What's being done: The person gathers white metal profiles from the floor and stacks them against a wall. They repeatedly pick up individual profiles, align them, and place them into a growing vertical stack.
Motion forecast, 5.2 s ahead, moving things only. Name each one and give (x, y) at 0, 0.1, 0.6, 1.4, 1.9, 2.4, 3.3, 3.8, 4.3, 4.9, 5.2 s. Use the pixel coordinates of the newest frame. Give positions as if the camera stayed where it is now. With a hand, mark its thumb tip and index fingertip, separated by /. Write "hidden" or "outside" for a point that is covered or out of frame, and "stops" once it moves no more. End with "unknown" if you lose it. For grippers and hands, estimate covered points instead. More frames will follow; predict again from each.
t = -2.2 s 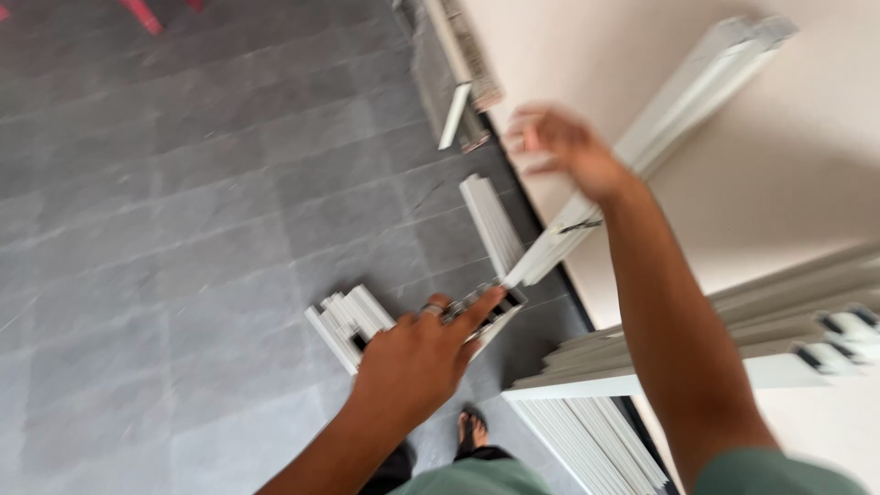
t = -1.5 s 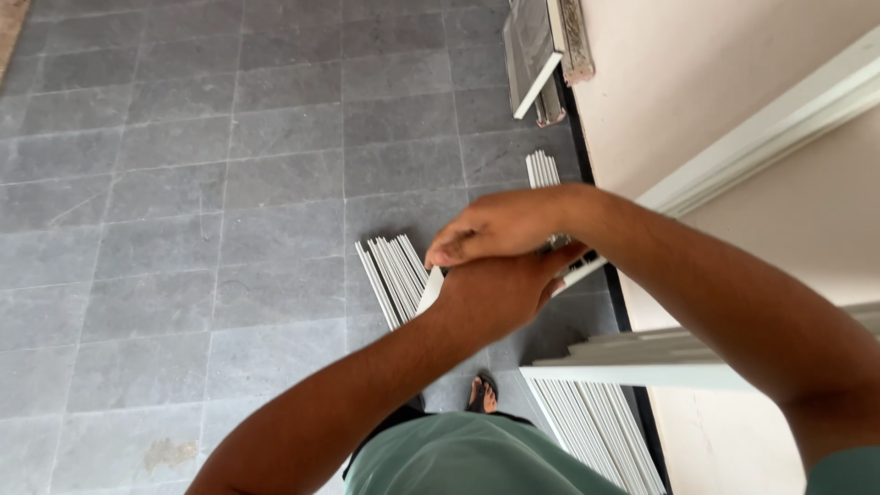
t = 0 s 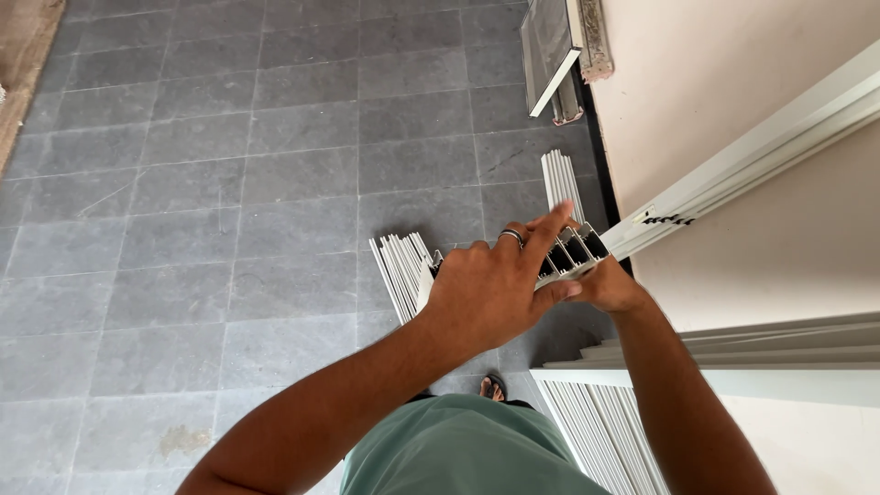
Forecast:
bundle of white metal profiles: (557, 261) (555, 261) (497, 336) (472, 288) (456, 211) (449, 199) (457, 202) (478, 243) (472, 250) stops
single white metal profile: hidden hidden hidden hidden hidden hidden (510, 204) (520, 232) (516, 240) (515, 239) (528, 226)
left hand: (577, 291)/(559, 202) (576, 292)/(553, 202) (430, 242)/(467, 242) (441, 310)/(413, 261) (440, 156)/(428, 131) unknown
right hand: (550, 299)/(538, 227) (547, 300)/(537, 229) (556, 361)/(533, 299) (508, 285)/(506, 242) (488, 169)/(497, 129) (474, 147)/(486, 131) (450, 186)/(459, 134) (483, 213)/(479, 183) (493, 227)/(491, 185) (516, 205)/(498, 159) (551, 193)/(529, 151)

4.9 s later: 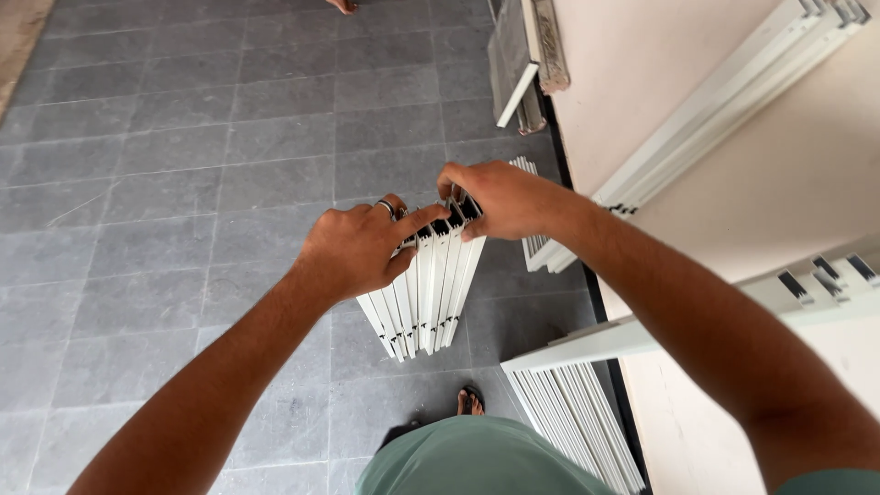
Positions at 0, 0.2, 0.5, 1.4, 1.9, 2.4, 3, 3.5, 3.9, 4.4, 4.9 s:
bundle of white metal profiles: (419, 289) (416, 287) (422, 278) (435, 267) (435, 268) (438, 264) (436, 263) (438, 263) (437, 262) (443, 258) (445, 256)
single white metal profile: (463, 275) (477, 265) (481, 255) (566, 175) (588, 173) (595, 153) (601, 162) (599, 168) (602, 168) (594, 156) (607, 164)
left hand: (412, 251)/(438, 210) (413, 247)/(441, 205) (418, 239)/(445, 197) (420, 239)/(452, 199) (416, 247)/(450, 204) (419, 246)/(453, 204) (417, 245)/(452, 203) (419, 248)/(452, 204) (418, 248)/(451, 205) (423, 248)/(458, 205) (424, 247)/(459, 204)
right hand: (465, 244)/(450, 199) (499, 233)/(480, 192) (515, 218)/(492, 187) (619, 115)/(611, 77) (666, 95)/(654, 59) (672, 74)/(669, 39) (680, 79)/(679, 50) (669, 83)/(678, 62) (662, 67)/(693, 49) (666, 46)/(695, 30) (677, 51)/(708, 45)

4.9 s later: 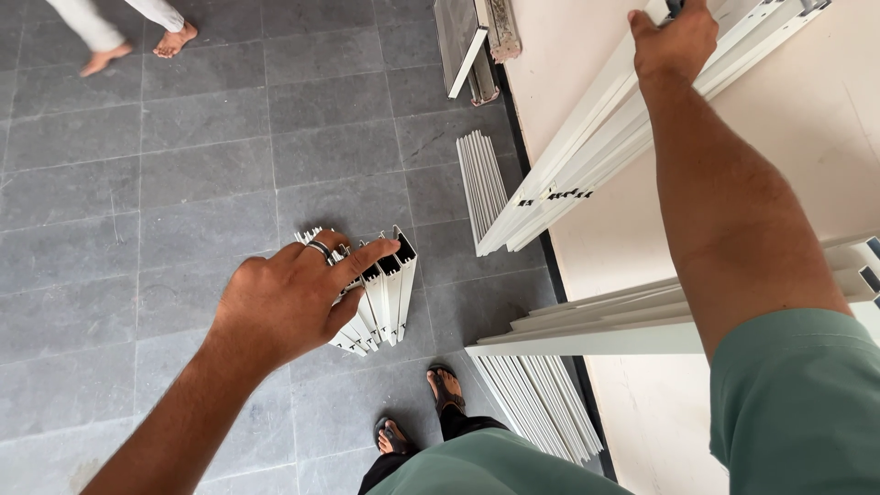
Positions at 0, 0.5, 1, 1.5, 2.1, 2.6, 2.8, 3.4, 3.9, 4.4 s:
bundle of white metal profiles: (381, 297) (377, 301) (372, 312) (356, 342) (348, 348) (339, 242) (344, 158) (383, 5) outside outside
single white metal profile: (571, 135) (594, 146) (633, 148) stops
left hand: (356, 288)/(390, 235) (353, 289)/(388, 238) (361, 286)/(395, 238) (346, 334)/(279, 257) (353, 370)/(316, 327) (346, 261)/(314, 215) (350, 166)/(317, 114) (389, 14)/outside outside outside
right hand: (633, 18)/(666, 10) (676, 51)/(735, 12) (552, 58)/(581, 20) (389, 335)/(373, 249) (358, 352)/(356, 301) (357, 227)/(369, 175) (368, 118)/(384, 67) outside outside outside

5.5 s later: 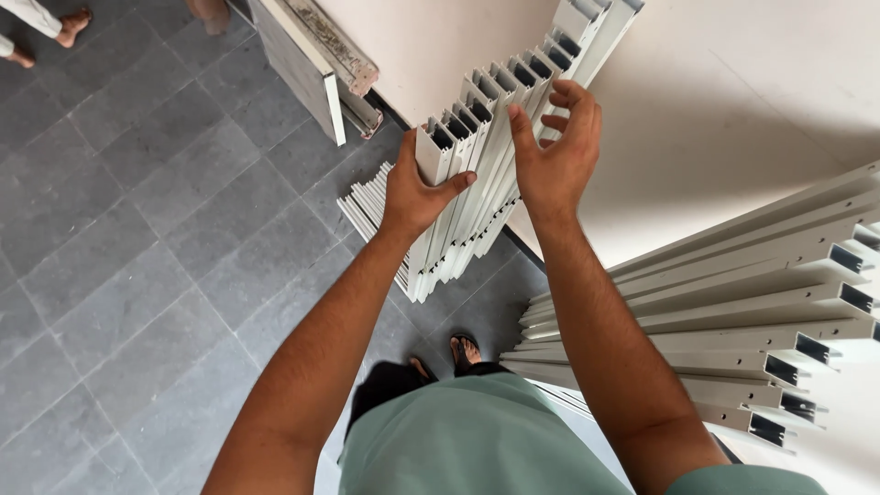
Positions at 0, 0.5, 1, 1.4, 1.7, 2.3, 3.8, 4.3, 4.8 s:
bundle of white metal profiles: (478, 186) (481, 178) (477, 167) (467, 180) (467, 187) (469, 198) (457, 183) (444, 152) (454, 155)
left hand: (477, 176)/(433, 127) (477, 187)/(453, 143) (469, 188)/(459, 111) (448, 178)/(469, 113) (423, 146)/(458, 151) (415, 249)/(417, 231) (398, 220)/(405, 216) (452, 229)/(458, 224) (457, 229)/(462, 229)
right hand: (511, 108)/(558, 83) (524, 118)/(564, 104) (549, 112)/(586, 109) (542, 176)/(551, 169) (517, 205)/(515, 203) (441, 259)/(450, 250) (475, 264)/(478, 258) (490, 254)/(493, 244) (498, 251)/(498, 241)

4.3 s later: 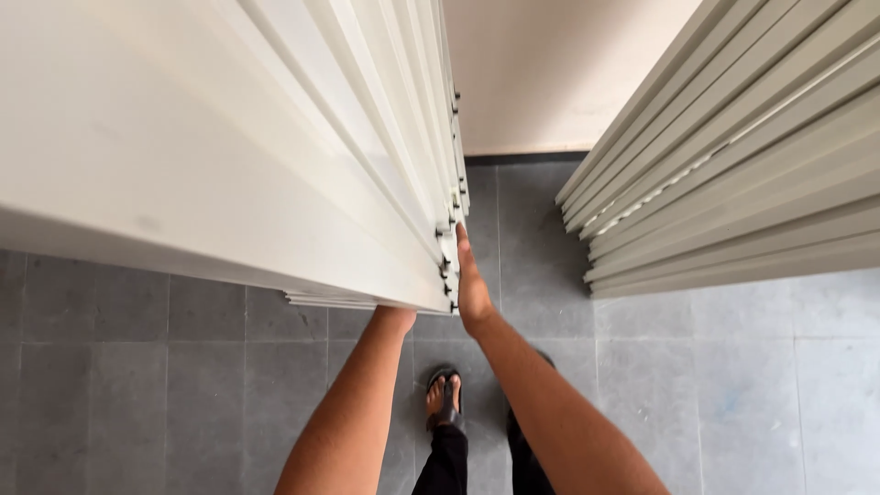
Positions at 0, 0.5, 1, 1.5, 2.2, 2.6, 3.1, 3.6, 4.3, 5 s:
bundle of white metal profiles: (330, 186) (340, 180) (317, 180) (263, 162) (252, 150) (874, 377) stops
left hand: (408, 247)/(410, 235) (413, 243)/(418, 235) (357, 201)/(364, 187) (330, 182)/(342, 163) (324, 228)/(326, 225) (457, 335)/(457, 320) outside (844, 312)/(807, 311) (860, 251)/(800, 228) outside
right hand: (464, 242)/(458, 226) (468, 233)/(460, 220) (463, 205)/(462, 178) (436, 182)/(448, 159) (456, 222)/(467, 204) (634, 326)/(615, 306) outside/(810, 360) outside/(841, 308) outside/(876, 232) outside

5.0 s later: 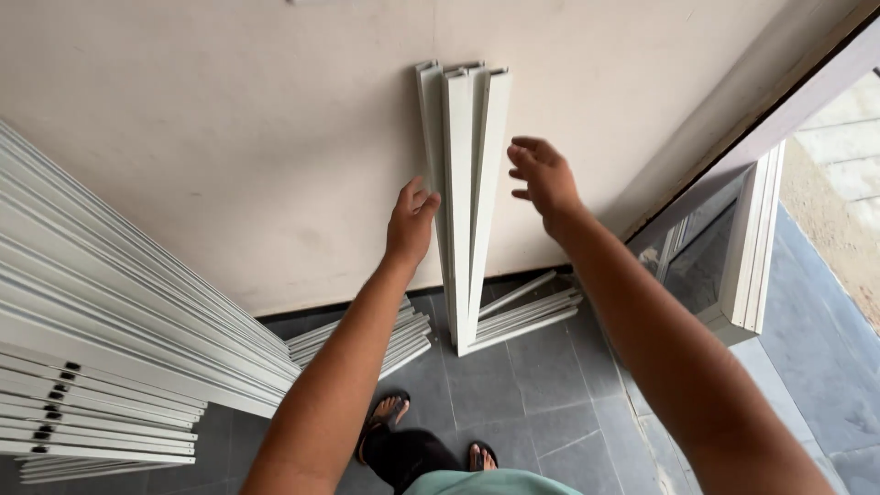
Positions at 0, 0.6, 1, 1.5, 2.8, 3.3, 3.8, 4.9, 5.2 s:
white hollow metal profile: (485, 199) (485, 199) (485, 199) (485, 199) (447, 299) hidden hidden (443, 299) (446, 297)
white hollow metal profile: (459, 199) (459, 199) (459, 199) (459, 199) (459, 199) (442, 240) (424, 282) (435, 221) (435, 221)
left hand: (439, 197)/(419, 181) (401, 272)/(386, 259) (370, 327)/(358, 320) (367, 351)/(355, 345) (448, 141)/(441, 132) unknown
right hand: (512, 157)/(514, 150) (482, 228)/(486, 221) (460, 293)/(462, 277) (432, 241)/(432, 227) (526, 242)/(548, 225) unknown

